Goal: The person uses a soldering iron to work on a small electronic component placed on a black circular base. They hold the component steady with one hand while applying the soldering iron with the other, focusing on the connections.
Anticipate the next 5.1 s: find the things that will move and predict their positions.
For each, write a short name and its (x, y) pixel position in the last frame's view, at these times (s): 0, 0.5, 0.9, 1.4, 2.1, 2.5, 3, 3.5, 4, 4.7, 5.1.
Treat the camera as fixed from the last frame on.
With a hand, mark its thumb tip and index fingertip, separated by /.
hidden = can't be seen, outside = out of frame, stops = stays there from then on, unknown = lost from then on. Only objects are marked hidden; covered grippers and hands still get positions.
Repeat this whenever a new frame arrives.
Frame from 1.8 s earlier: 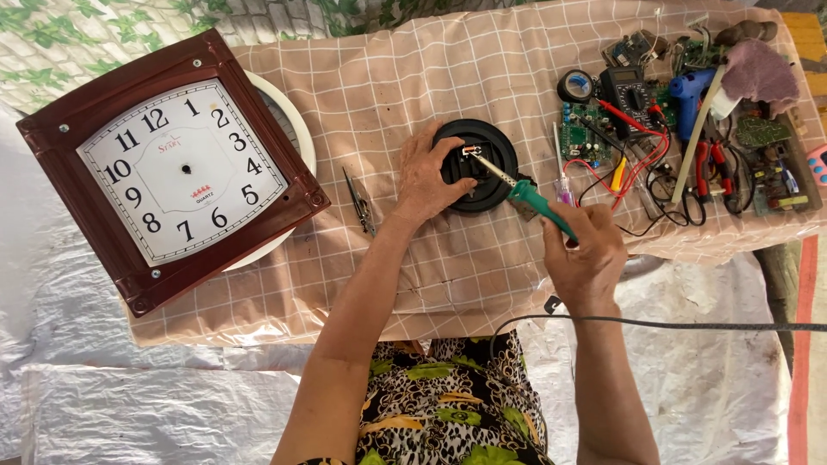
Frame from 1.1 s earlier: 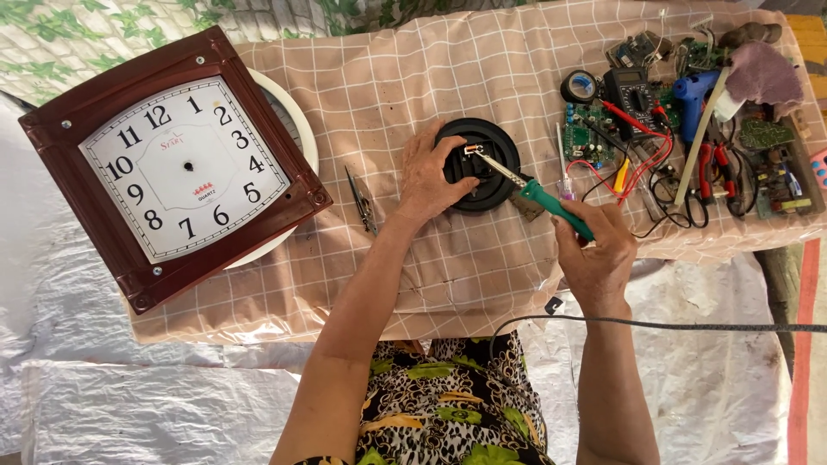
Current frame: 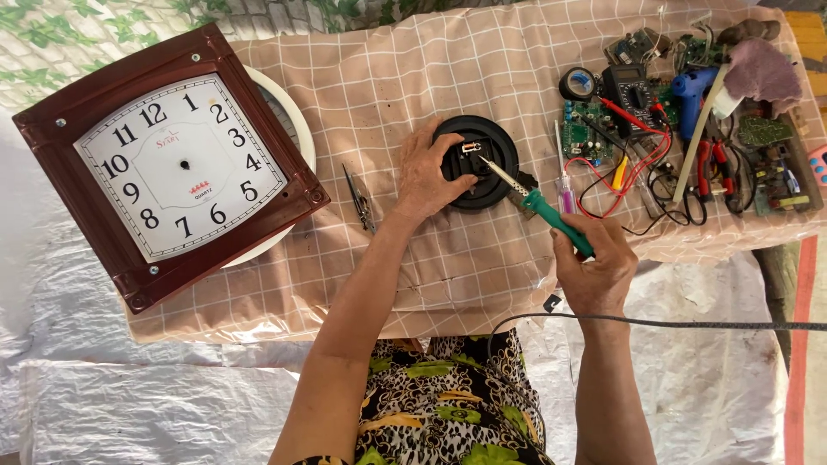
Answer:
green-handled soldering iron: (536, 203) (529, 196) (533, 193) (531, 202) (521, 198) (519, 198) (518, 203) (508, 204) (512, 210) (513, 208) (519, 212)
right hand: (557, 228)/(564, 216) (550, 221)/(555, 210) (556, 218)/(561, 206) (556, 224)/(563, 214) (541, 220)/(549, 209) (540, 223)/(547, 213) (539, 227)/(545, 217) (525, 229)/(531, 220) (530, 235)/(537, 226) (530, 233)/(540, 225) (537, 236)/(546, 230)

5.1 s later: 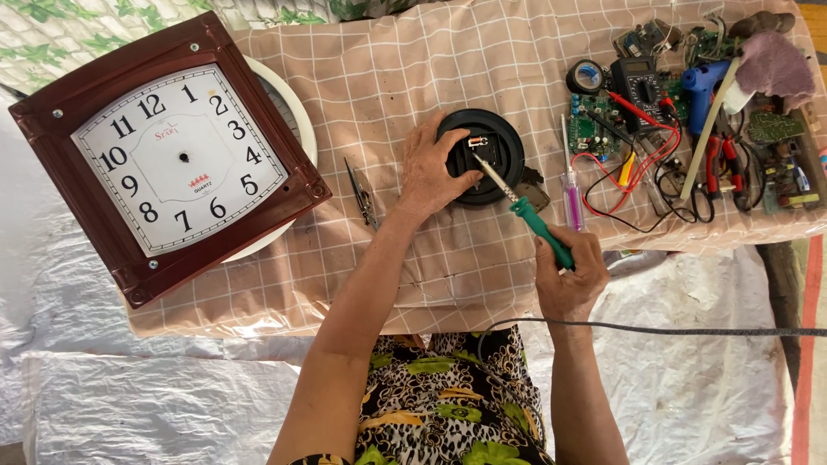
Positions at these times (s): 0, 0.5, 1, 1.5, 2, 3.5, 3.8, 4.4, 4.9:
green-handled soldering iron: (523, 209) (522, 200) (519, 199) (525, 202) (539, 220) (534, 193) (523, 194) stops
right hand: (542, 233)/(552, 227) (540, 225)/(548, 218) (536, 225)/(544, 216) (542, 226)/(550, 219) (557, 244)/(569, 236) (554, 217)/(561, 207) (543, 219)/(552, 209) (538, 215)/(551, 206) (544, 219)/(559, 210)

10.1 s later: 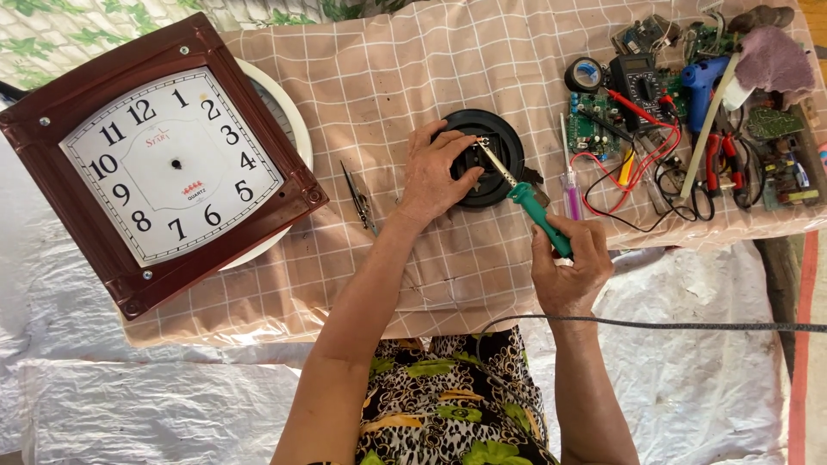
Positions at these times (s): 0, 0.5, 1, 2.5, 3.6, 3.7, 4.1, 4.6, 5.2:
green-handled soldering iron: (523, 195) (525, 196) (521, 199) (522, 199) (522, 196) (524, 198) (518, 199) (547, 207) (542, 203)
right hand: (540, 224)/(550, 217) (540, 225)/(550, 218) (535, 229)/(546, 222) (542, 226)/(550, 220) (539, 221)/(549, 216) (544, 224)/(553, 218) (538, 224)/(545, 217) (562, 232)/(575, 227) (560, 227)/(572, 223)

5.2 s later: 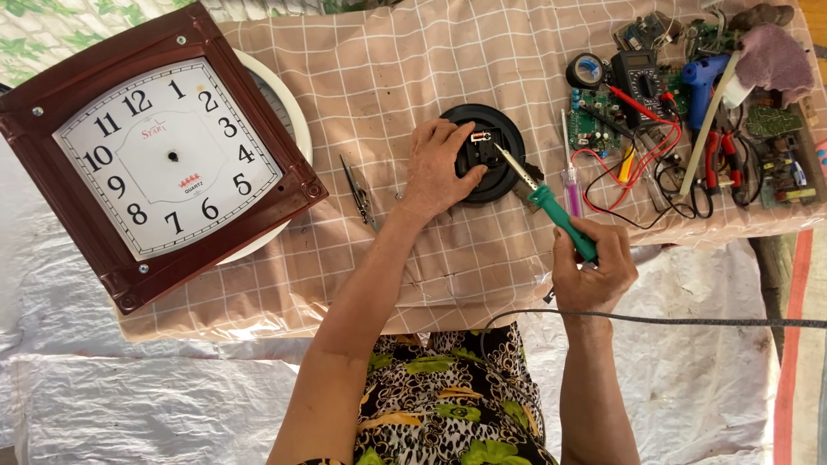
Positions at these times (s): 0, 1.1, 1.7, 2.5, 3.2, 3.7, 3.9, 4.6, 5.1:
green-handled soldering iron: (544, 199) (538, 203) (534, 198) (529, 197) (531, 197) (531, 201) (527, 195) (528, 196) (568, 187)
right hand: (561, 223)/(574, 219) (558, 226)/(570, 223) (552, 221)/(564, 216) (547, 221)/(558, 217) (548, 223)/(558, 218) (549, 225)/(562, 221) (546, 222)/(558, 218) (547, 222)/(559, 217) (585, 212)/(598, 209)

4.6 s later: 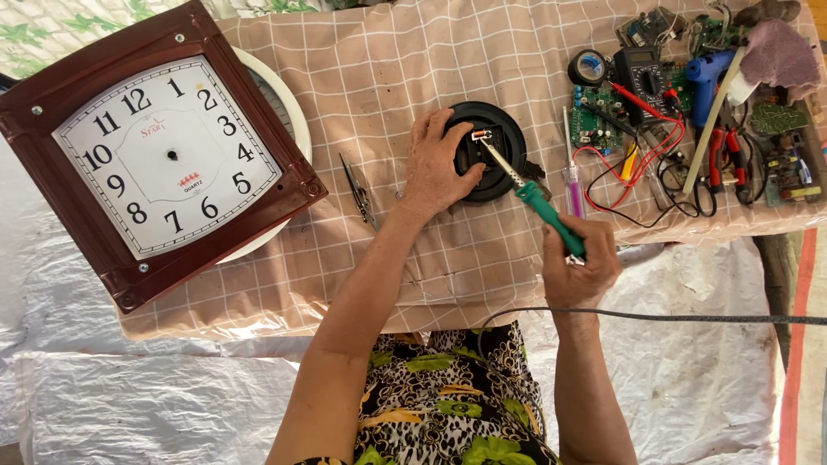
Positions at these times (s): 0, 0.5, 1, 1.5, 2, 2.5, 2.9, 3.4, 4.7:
green-handled soldering iron: (531, 194) (572, 184) (572, 184) (552, 185) (547, 180) (551, 169) (552, 167) (551, 169) (542, 179)
right hand: (551, 220)/(563, 215) (589, 210)/(602, 207) (590, 209)/(605, 205) (572, 208)/(586, 203) (569, 203)/(580, 196) (581, 187)/(588, 181) (579, 190)/(588, 179) (580, 190)/(587, 183) (564, 207)/(570, 197)

